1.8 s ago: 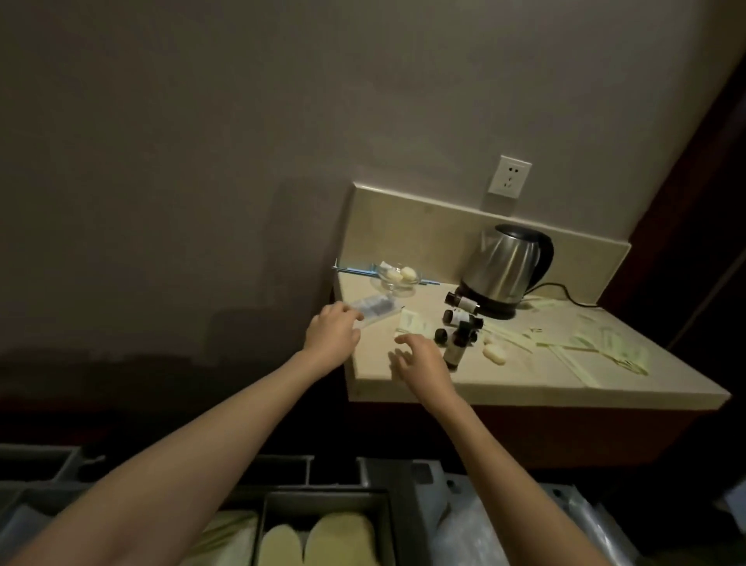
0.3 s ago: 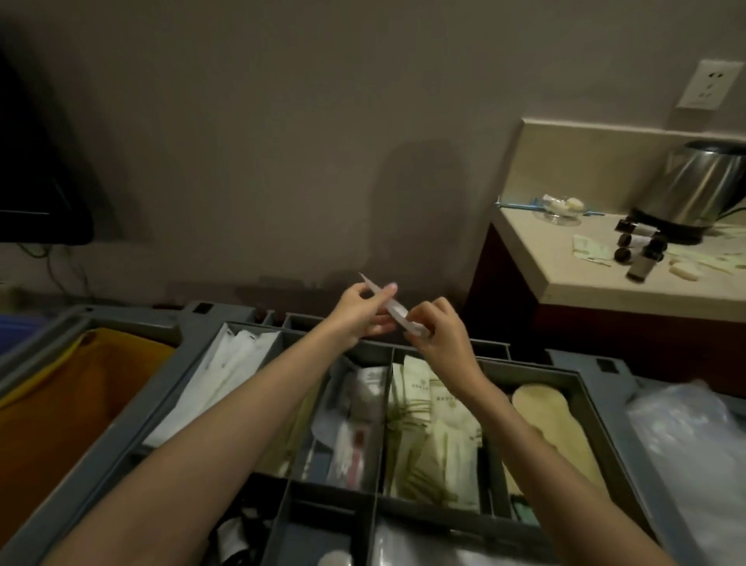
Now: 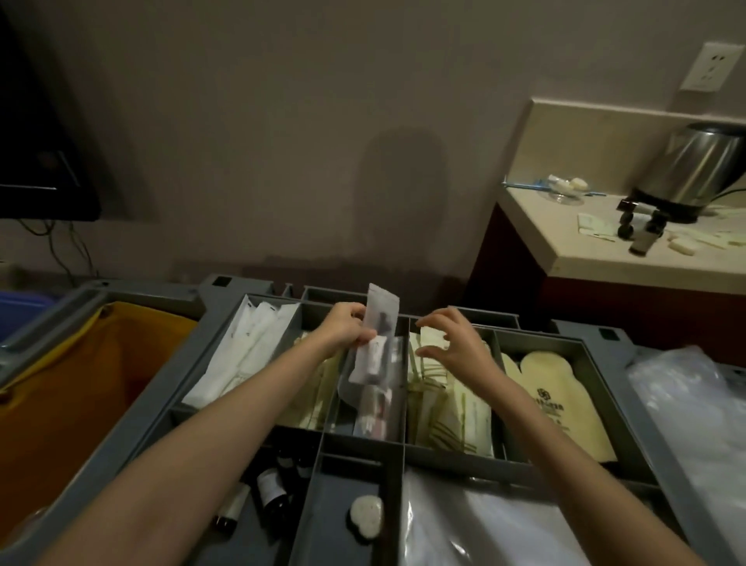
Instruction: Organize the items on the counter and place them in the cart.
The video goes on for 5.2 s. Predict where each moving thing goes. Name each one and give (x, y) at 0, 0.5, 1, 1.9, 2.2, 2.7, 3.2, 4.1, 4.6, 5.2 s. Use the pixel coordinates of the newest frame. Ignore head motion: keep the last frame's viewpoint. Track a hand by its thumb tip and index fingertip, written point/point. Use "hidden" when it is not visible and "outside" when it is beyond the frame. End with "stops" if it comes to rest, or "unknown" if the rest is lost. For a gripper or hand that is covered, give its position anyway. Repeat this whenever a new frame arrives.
translucent toiletry packet: (375, 334) (381, 374) hidden hidden hidden hidden hidden hidden hidden hidden
small dark bottle: (648, 233) (648, 233) (648, 233) (634, 207) (627, 205) (650, 218) (629, 208) (641, 208) (644, 203) (613, 196)
small dark bottle: (628, 232) (628, 232) (628, 232) (643, 231) (634, 231) (669, 223) (645, 208) (660, 217) (662, 213) (626, 202)
small dark bottle: (636, 219) (636, 219) (636, 219) (636, 219) (636, 219) (639, 219) (642, 220) (663, 203) (660, 201) (626, 192)
left hand: (376, 334)/(376, 318) (378, 376)/(383, 322) (539, 244)/(544, 224) (654, 206)/(642, 194) (640, 204)/(632, 193) (670, 241)/(653, 219) (644, 223)/(638, 216) (685, 215)/(668, 214) (680, 210)/(667, 212) (642, 200)/(630, 197)
right hand: (413, 349)/(413, 322) (460, 320)/(465, 294) (585, 249)/(593, 223) (657, 236)/(655, 214) (642, 241)/(643, 227) (667, 234)/(670, 213) (654, 223)/(655, 205) (676, 209)/(673, 196) (674, 203)/(667, 191) (639, 209)/(642, 195)

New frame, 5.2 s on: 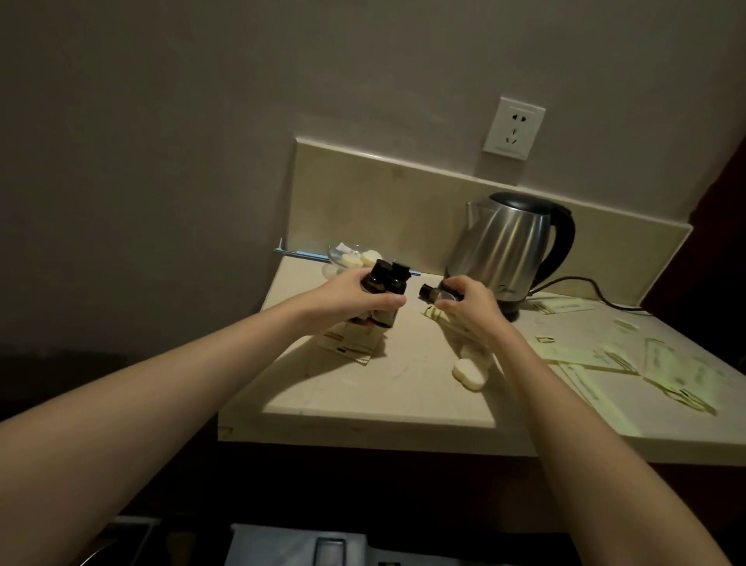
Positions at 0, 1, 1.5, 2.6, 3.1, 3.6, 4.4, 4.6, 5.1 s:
small dark bottle: (373, 287) (90, 375) hidden hidden hidden hidden hidden hidden hidden
small dark bottle: (388, 299) (141, 388) hidden hidden hidden hidden hidden hidden hidden
small dark bottle: (399, 280) (173, 341) hidden hidden hidden hidden hidden hidden hidden
small dark bottle: (439, 296) (261, 347) hidden hidden hidden hidden hidden hidden hidden
left hand: (405, 298)/(401, 290) (142, 396)/(184, 359) unknown
right hand: (436, 302)/(443, 282) (241, 360)/(248, 316) unknown

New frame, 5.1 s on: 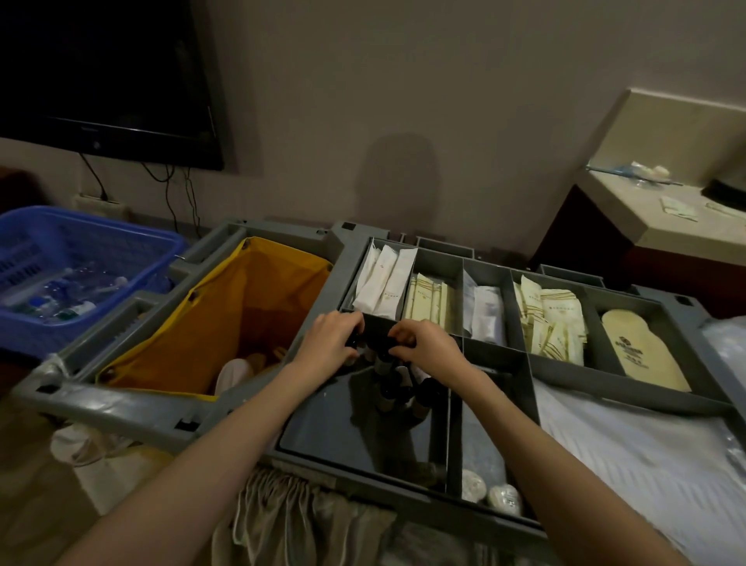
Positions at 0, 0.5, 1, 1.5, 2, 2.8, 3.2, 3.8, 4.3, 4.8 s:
left hand: (359, 351)/(359, 330) (373, 341)/(379, 318) (377, 335)/(390, 303) (399, 330)/(409, 315) (398, 336)/(405, 326) (356, 333)/(362, 320) (362, 329)/(372, 316) (361, 350)/(375, 340) (369, 356)/(380, 342) (413, 375)/(410, 347)
right hand: (389, 348)/(386, 332) (392, 327)/(392, 314) (417, 324)/(415, 310) (427, 346)/(422, 332) (421, 363)/(416, 355) (366, 347)/(370, 333) (396, 358)/(389, 342) (387, 390)/(388, 352) (393, 412)/(383, 371) (402, 393)/(408, 358)

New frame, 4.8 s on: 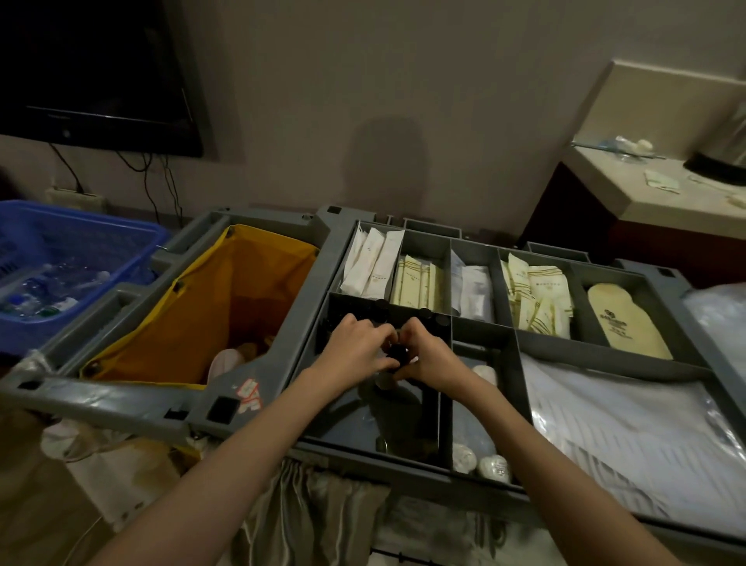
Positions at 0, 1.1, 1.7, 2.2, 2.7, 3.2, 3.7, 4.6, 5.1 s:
left hand: (402, 354)/(399, 328) (400, 306)/(398, 290) (396, 308)/(398, 295) (391, 309)/(397, 298) (387, 316)/(396, 289) (343, 312)/(347, 297) (342, 310)/(346, 291) (372, 286)/(379, 263) (603, 257)/(603, 233)
right hand: (393, 373)/(397, 338) (406, 350)/(409, 331) (406, 318)/(406, 306) (406, 316)/(402, 301) (406, 318)/(404, 296) (377, 321)/(375, 299) (355, 323)/(353, 307) (403, 308)/(404, 280) (624, 283)/(634, 256)

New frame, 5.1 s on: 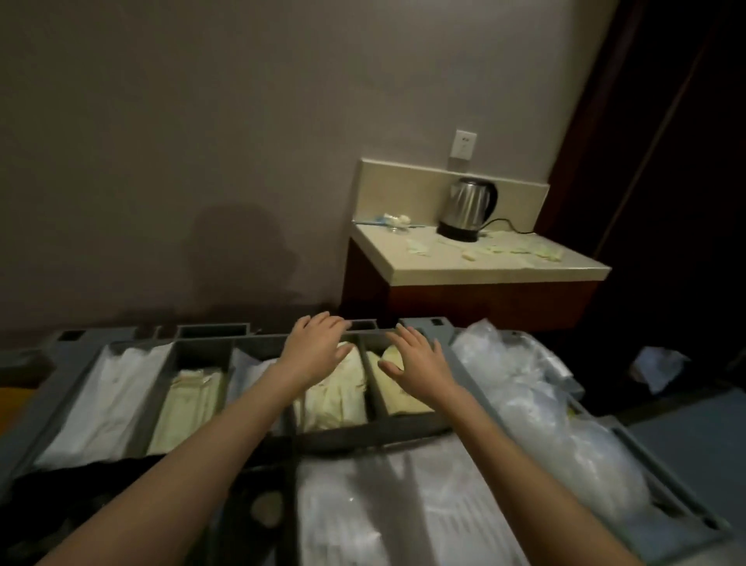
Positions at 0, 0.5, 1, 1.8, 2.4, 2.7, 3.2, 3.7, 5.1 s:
small cream sachet: (417, 247) (417, 247) (424, 242) (443, 250) (441, 251) (441, 246) (431, 243) (392, 259) (347, 390)
small wrapped soap: (469, 254) (469, 254) (469, 254) (465, 258) (464, 254) (462, 248) (459, 250) (417, 266) (388, 366)
left hand: (353, 338)/(353, 313) (436, 258)/(430, 246) (436, 251)/(426, 252) (441, 244)/(441, 241) (438, 246)/(434, 244) (438, 243)/(435, 240) (428, 240)/(425, 236) (388, 262)/(384, 258) (366, 404)/(360, 384)
right hand: (378, 357)/(385, 328) (457, 270)/(456, 255) (458, 259)/(455, 250) (465, 257)/(464, 249) (466, 255)/(465, 243) (463, 248)/(463, 239) (464, 249)/(459, 244) (420, 269)/(414, 261) (383, 372)/(383, 357)

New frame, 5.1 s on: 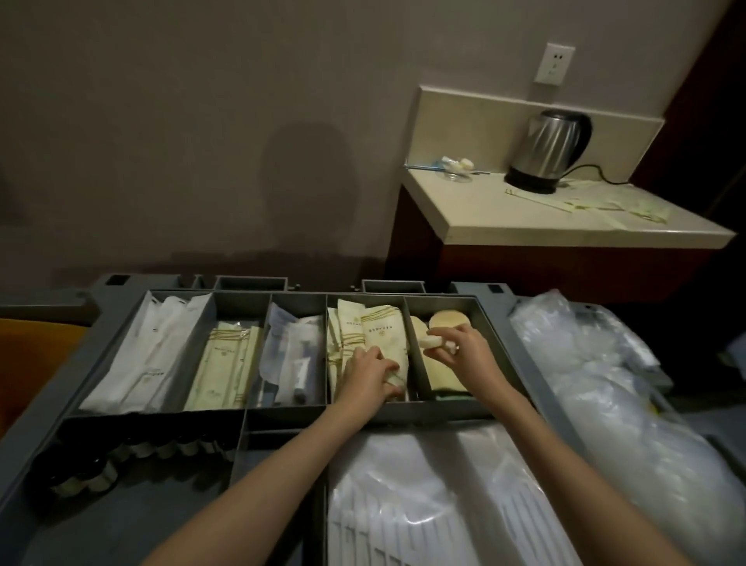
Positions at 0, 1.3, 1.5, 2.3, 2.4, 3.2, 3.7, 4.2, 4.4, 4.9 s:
small wrapped soap: (431, 342) (290, 518) (286, 488) hidden hidden hidden hidden hidden hidden hidden
long cream packet: (597, 204) (597, 204) (597, 204) (597, 204) (597, 204) (597, 204) (597, 204) (602, 195) (610, 183) (548, 198)
left hand: (403, 382)/(398, 358) (256, 536)/(272, 485) (251, 538)/(274, 483) (484, 387)/(477, 347) (549, 368)/(538, 328) (602, 229)/(592, 212) (578, 202)/(568, 193) (579, 203)/(570, 197) (598, 183)/(580, 182) (538, 192)/(529, 194)
right hand: (425, 350)/(426, 333) (272, 540)/(265, 486) (279, 536)/(269, 487) (524, 398)/(523, 352) (583, 378)/(581, 335) (628, 233)/(620, 215) (594, 201)/(584, 196) (593, 192)/(585, 190) (596, 174)/(589, 172) (548, 207)/(544, 196)

